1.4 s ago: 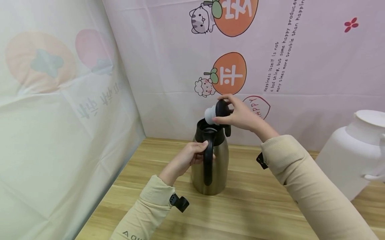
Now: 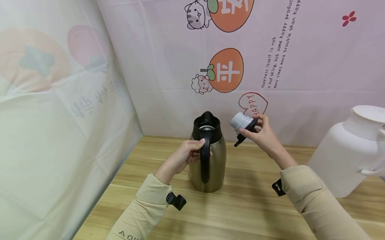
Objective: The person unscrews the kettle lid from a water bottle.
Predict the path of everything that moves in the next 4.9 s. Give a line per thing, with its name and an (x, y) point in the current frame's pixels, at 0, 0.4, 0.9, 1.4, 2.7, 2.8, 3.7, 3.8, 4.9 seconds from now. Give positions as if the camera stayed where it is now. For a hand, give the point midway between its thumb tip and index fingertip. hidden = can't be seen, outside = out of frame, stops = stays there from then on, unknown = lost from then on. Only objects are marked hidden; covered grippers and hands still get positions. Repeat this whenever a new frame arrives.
stainless steel kettle with black handle: (208, 155) (207, 155) (207, 155) (208, 155) (209, 155) (209, 155) (209, 154) (209, 154) (194, 150)
black kettle lid with grey stopper: (244, 125) (247, 140) (245, 153) (244, 159) (237, 177) (237, 177) (235, 177) (234, 177) (222, 171)
left hand: (211, 146) (212, 145) (211, 146) (212, 145) (213, 143) (214, 145) (215, 148) (214, 148) (195, 139)
right hand: (251, 122) (254, 139) (252, 152) (251, 158) (240, 178) (240, 179) (237, 177) (237, 177) (225, 170)

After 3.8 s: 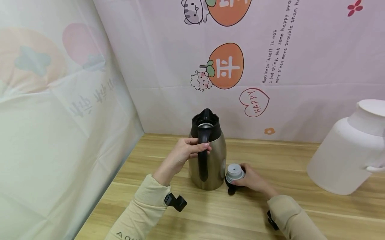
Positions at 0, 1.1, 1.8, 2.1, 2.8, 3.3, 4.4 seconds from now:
stainless steel kettle with black handle: (208, 153) (193, 148) (181, 143) (175, 143) (170, 142) stops
black kettle lid with grey stopper: (235, 175) (222, 169) (209, 164) (204, 165) (196, 164) (197, 164) (201, 166)
left hand: (213, 146) (193, 137) (178, 133) (173, 132) (166, 132) (164, 128) (150, 123)
right hand: (238, 175) (226, 168) (212, 164) (207, 165) (200, 164) (201, 164) (224, 152)

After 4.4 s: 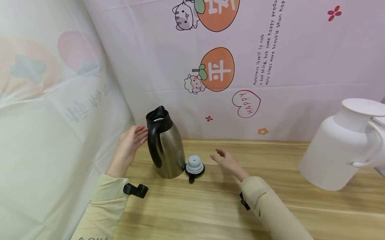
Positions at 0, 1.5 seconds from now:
left hand: (144, 125) (204, 138)
right hand: (218, 152) (295, 128)

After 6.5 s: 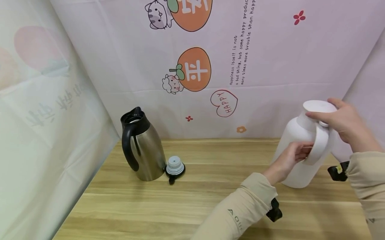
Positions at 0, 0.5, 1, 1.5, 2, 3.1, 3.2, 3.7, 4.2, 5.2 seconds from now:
white kettle: (301, 147) (294, 147) (285, 148) (275, 147) (256, 148) (223, 150) (221, 150) (214, 151) stops
white kettle lid with lever: (319, 107) (309, 107) (297, 108) (285, 109) (262, 110) (224, 112) (221, 112) (214, 113) stops
left hand: (315, 144) (306, 143) (303, 145) (292, 144) (270, 145) (233, 147) (231, 148) (222, 149) (220, 142) (224, 143)

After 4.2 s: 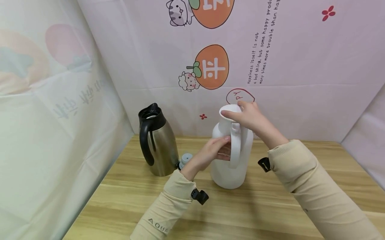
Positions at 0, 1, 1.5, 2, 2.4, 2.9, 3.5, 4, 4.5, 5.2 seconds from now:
right hand: (234, 107) (228, 112) (225, 112) (224, 112) (225, 116) (229, 113) (226, 113) (227, 116) (229, 113) (227, 112)

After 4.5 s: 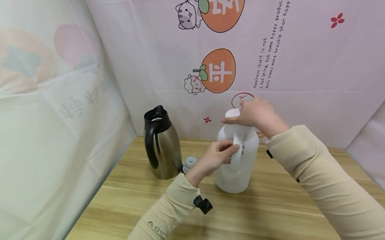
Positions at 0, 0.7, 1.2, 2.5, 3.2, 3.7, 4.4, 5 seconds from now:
right hand: (236, 116) (235, 116) (230, 114) (234, 113) (234, 117) (232, 115) (233, 115) (228, 116)

